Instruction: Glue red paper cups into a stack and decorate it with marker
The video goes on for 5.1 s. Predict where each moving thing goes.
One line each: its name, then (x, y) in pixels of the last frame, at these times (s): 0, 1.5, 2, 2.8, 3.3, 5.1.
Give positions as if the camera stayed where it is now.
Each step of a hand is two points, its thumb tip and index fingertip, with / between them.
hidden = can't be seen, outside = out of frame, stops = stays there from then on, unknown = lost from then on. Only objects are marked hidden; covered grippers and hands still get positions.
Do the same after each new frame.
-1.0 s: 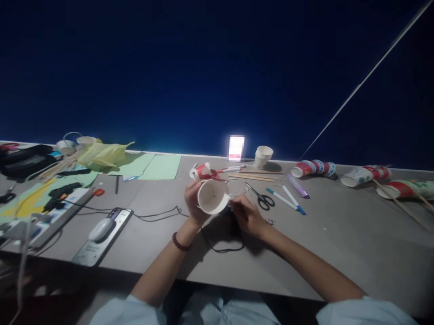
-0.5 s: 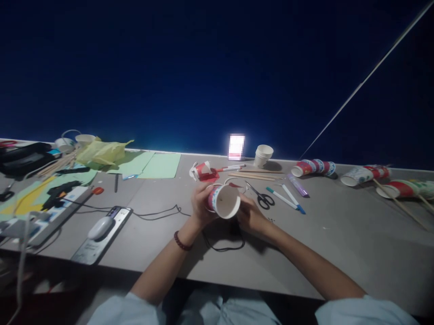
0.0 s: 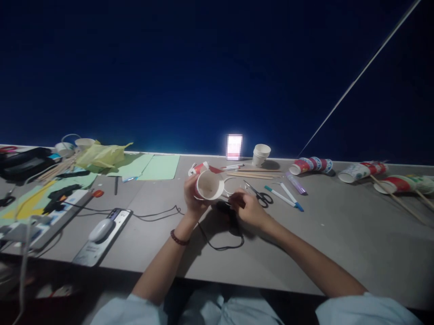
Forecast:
red and teal paper cup stack with wooden stick: (210, 186) (225, 182) (226, 183) (224, 183) (229, 189) (313, 221)
left hand: (219, 197)/(199, 178) (221, 188)/(216, 177) (216, 184)/(216, 178) (212, 181)/(218, 176) (215, 186)/(224, 180) (145, 307)/(168, 296)
right hand: (230, 202)/(229, 202) (243, 202)/(240, 196) (243, 204)/(239, 196) (241, 206)/(238, 198) (254, 200)/(255, 186) (328, 240)/(333, 245)

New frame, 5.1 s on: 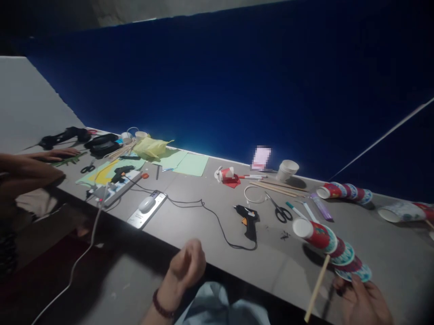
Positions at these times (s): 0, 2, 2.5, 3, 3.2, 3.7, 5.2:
red and teal paper cup stack with wooden stick: (334, 247) (414, 237) stops
red paper cup: (288, 168) (288, 168) (288, 168) (288, 168) (288, 168) (286, 167) (250, 176)
left hand: (178, 266)/(193, 264) (181, 220)/(186, 216) unknown

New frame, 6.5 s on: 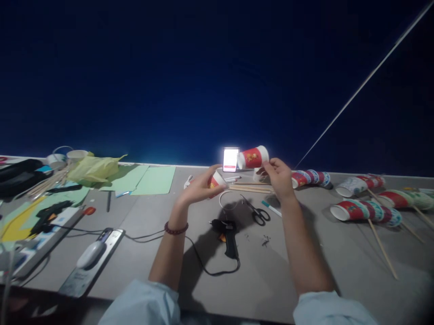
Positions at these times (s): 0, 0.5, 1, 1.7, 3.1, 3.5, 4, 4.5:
red paper cup: (216, 181) (216, 187) (219, 184) (223, 179) (219, 172) (221, 171) (221, 171) (218, 191)
red paper cup: (254, 158) (229, 179) (233, 176) (236, 176) (239, 170) (240, 169) (240, 168) (234, 180)
left hand: (224, 187)/(223, 167) (223, 178)/(226, 169) unknown
right hand: (263, 161)/(264, 167) (237, 183)/(240, 185) (234, 187)/(232, 185) (234, 190)/(233, 192) (231, 186)/(232, 184) (230, 181)/(231, 182) (230, 181)/(232, 183) (236, 194)/(233, 194)

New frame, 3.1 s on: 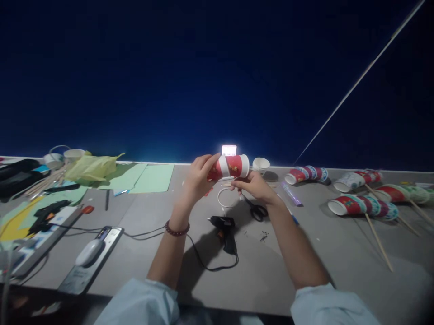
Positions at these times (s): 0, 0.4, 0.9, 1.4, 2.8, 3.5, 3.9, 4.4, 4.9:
red paper cup: (216, 169) (218, 168) (218, 167) (215, 187) (213, 195) (213, 195) (209, 190) (207, 189) (206, 189)
red paper cup: (237, 166) (237, 165) (237, 164) (232, 177) (227, 180) (226, 179) (218, 171) (216, 169) (215, 168)
black hot glue gun: (225, 229) (225, 229) (225, 229) (225, 229) (225, 229) (225, 229) (225, 229) (223, 228) (236, 219)
left hand: (216, 174)/(221, 155) (215, 171)/(222, 154) (216, 170)/(221, 154) (219, 174)/(217, 159) (226, 173)/(226, 171) (227, 176)/(227, 173) (220, 168)/(219, 169) (218, 169)/(216, 166) unknown
right hand: (228, 183)/(229, 180) (227, 177)/(229, 179) (228, 178)/(230, 180) (234, 190)/(231, 190) (224, 195)/(225, 195) (226, 194)/(224, 189) (241, 197)/(246, 201) (220, 234)/(235, 237) (235, 219)/(235, 222)

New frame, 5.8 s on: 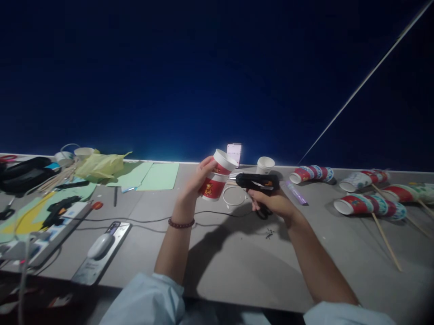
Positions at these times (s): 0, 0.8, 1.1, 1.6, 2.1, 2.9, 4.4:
black hot glue gun: (259, 185) (261, 184) (259, 184) (258, 185) (258, 186) (258, 187) (221, 219)
left hand: (219, 160)/(223, 161) (222, 165)/(225, 162) (224, 166)/(224, 162) (223, 168)/(224, 162) (222, 170)/(224, 163) (219, 167)/(225, 163) (215, 172)/(219, 158)
right hand: (245, 191)/(248, 196) (246, 190)/(252, 196) (246, 190)/(252, 197) (246, 192)/(253, 199) (247, 193)/(253, 201) (246, 193)/(251, 202) (219, 222)/(220, 216)

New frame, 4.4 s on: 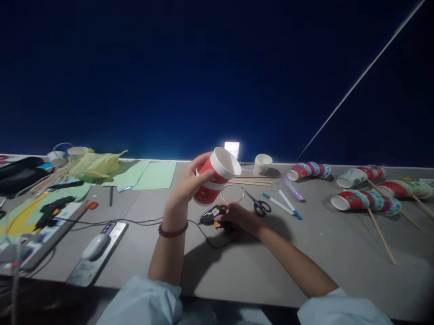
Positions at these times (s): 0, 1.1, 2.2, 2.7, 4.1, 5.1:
red paper cup: (207, 191) (217, 199) hidden (218, 205) (217, 205) (221, 195)
red paper cup: (220, 167) (234, 173) (240, 187) (241, 186) (239, 186) (242, 177)
left hand: (211, 170)/(216, 155) (226, 168)/(239, 170) unknown
right hand: (216, 220)/(217, 214) (256, 189)/(256, 172) (248, 202)/(242, 201) (247, 200)/(243, 201) (247, 205)/(241, 204) (247, 192)/(243, 189)

